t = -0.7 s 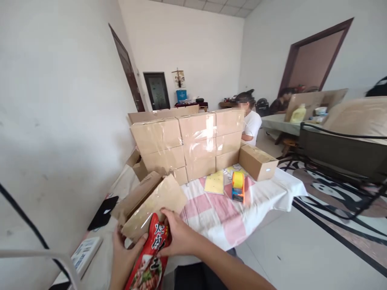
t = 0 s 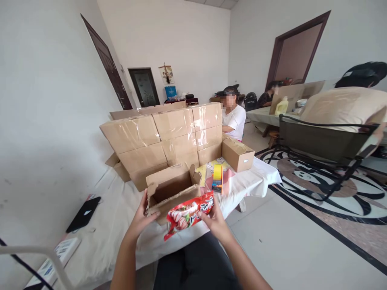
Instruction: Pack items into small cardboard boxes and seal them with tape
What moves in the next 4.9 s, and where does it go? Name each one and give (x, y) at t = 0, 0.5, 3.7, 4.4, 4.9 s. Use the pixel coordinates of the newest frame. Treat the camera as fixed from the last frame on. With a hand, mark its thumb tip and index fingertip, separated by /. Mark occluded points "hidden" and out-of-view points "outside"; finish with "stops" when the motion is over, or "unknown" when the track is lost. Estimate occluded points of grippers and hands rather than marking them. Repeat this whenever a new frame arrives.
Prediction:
small cardboard box: (172, 192) (167, 195) (175, 203) (170, 197) (167, 198)
red snack packet: (189, 213) (223, 182) (188, 177) (167, 182) (162, 198)
left hand: (160, 208)/(145, 189) (152, 200)/(153, 190) (190, 189)/(187, 188) (171, 193)/(163, 204) (159, 201)/(159, 212)
right hand: (199, 212)/(205, 194) (232, 186)/(238, 175) (203, 175)/(205, 165) (175, 181)/(177, 175) (177, 196)/(176, 190)

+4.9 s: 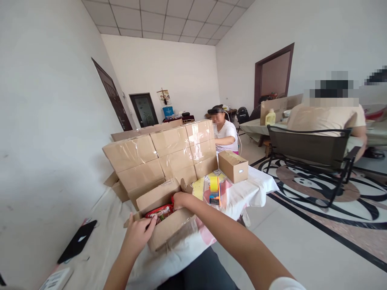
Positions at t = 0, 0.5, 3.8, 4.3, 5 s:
red snack packet: (159, 213) (164, 206) hidden hidden hidden
tape dispenser with yellow roll: (215, 189) (215, 189) (213, 195) (217, 206) (234, 223)
left hand: (156, 217)/(156, 229) (144, 212)/(123, 208) unknown
right hand: (175, 210)/(173, 204) (190, 179)/(190, 179) (208, 187)/(207, 190) (220, 205)/(217, 213) (254, 208)/(241, 213)

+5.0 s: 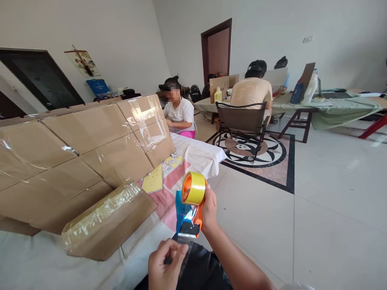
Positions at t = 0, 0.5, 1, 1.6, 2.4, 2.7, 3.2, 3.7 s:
tape dispenser with yellow roll: (191, 205) (187, 210) (187, 214) (193, 204) (193, 202) (193, 203) (194, 202) (199, 198)
left hand: (183, 240)/(179, 261) (177, 241)/(176, 241) (176, 244)/(173, 255) (186, 238)/(180, 252) (191, 236)/(181, 251) (181, 236)/(182, 244) (178, 233)/(179, 250) (177, 240)/(178, 260)
right hand: (207, 183)/(198, 191) (203, 188)/(192, 194) (204, 195)/(195, 208) (212, 189)/(204, 194) (204, 188)/(200, 190) (206, 187)/(201, 189) (206, 188)/(201, 190) (209, 184)/(205, 184)

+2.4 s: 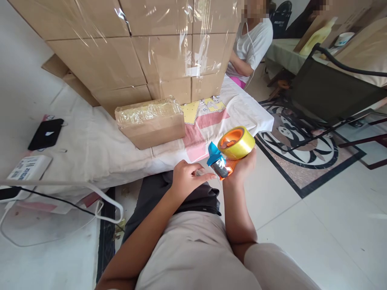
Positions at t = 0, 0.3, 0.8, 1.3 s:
left hand: (215, 174)/(200, 178) (208, 169)/(203, 174) (207, 166)/(199, 176) (206, 170)/(199, 182)
right hand: (253, 144)/(244, 144) (258, 145)/(248, 143) (256, 145)/(245, 145) (260, 143)/(252, 141)

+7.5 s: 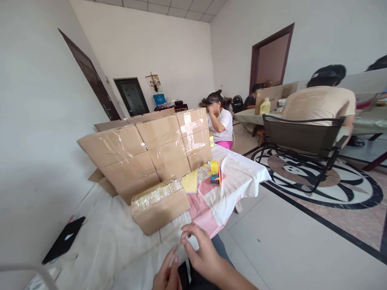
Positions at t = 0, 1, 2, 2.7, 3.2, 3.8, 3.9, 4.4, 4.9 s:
strip of clear tape: (178, 246) (155, 187) stops
right hand: (186, 242)/(181, 232) (165, 181)/(160, 175) (211, 166)/(215, 158) (207, 176)/(203, 176) (204, 174)/(200, 170) (201, 171)/(198, 167) (201, 171)/(198, 167) (202, 162)/(201, 160) (200, 164)/(202, 165)

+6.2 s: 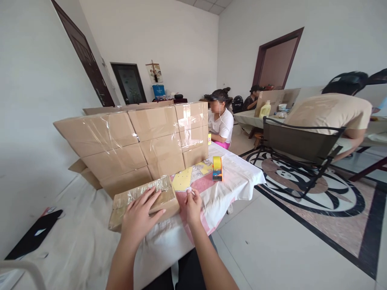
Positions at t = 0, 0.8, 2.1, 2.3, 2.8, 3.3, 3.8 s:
small white label sticker: (189, 189) (188, 190) (183, 199) (175, 200) (174, 207) (172, 205) hidden
left hand: (159, 206)/(159, 191) (160, 209)/(161, 193) (155, 219)/(157, 202) stops
right hand: (189, 189)/(187, 192) (188, 190)/(187, 191) (180, 198)/(177, 198) (176, 202)/(173, 202) (178, 216)/(170, 207) (179, 218)/(170, 203) (178, 220)/(170, 201)

